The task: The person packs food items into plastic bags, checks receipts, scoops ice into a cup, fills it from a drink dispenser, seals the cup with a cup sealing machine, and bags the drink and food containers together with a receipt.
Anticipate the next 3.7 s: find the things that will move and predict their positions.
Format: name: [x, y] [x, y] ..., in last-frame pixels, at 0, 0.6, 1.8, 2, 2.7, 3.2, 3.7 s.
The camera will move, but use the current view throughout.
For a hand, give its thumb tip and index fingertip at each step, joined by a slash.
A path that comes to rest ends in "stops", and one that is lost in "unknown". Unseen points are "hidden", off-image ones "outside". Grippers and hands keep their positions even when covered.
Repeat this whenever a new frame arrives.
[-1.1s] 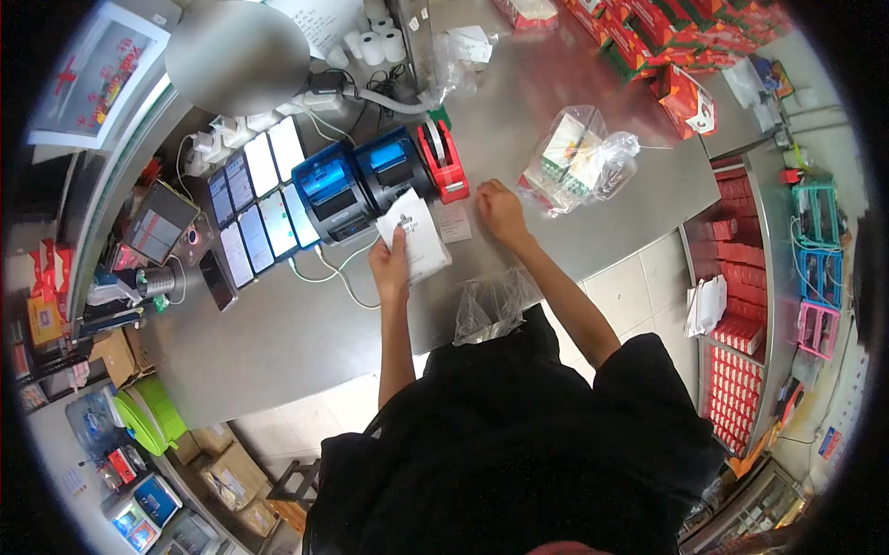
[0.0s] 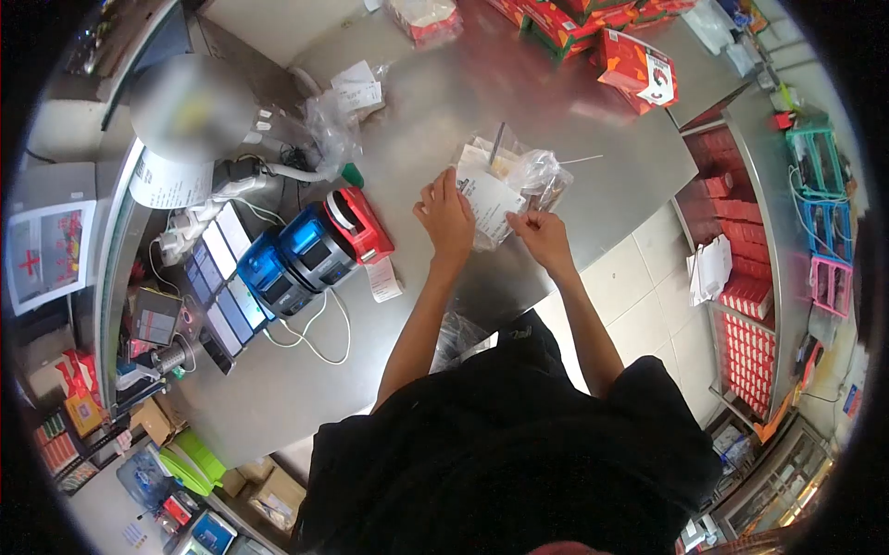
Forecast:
white paper receipt: [486, 201] [490, 204] [484, 189] [481, 193] [372, 120] [333, 69] [343, 85]
clear plastic bag with food containers and drink: [517, 180] [517, 180] [515, 179] [516, 182] [412, 118] [354, 66] [352, 78]
small clear food bag with receipt: [358, 93] [358, 93] [358, 93] [341, 62] [313, 22] stops
left hand: [459, 191]/[449, 171] [461, 189]/[460, 172] [387, 120]/[366, 95] [360, 80]/[342, 57] [391, 158]/[385, 155] [364, 90]/[349, 95] [378, 100]/[350, 106]
right hand: [512, 218]/[520, 231] [509, 234]/[517, 246] [541, 189]/[572, 153] [534, 183]/[571, 153] [424, 111]/[448, 81] [384, 57]/[388, 31] [381, 54]/[378, 26]

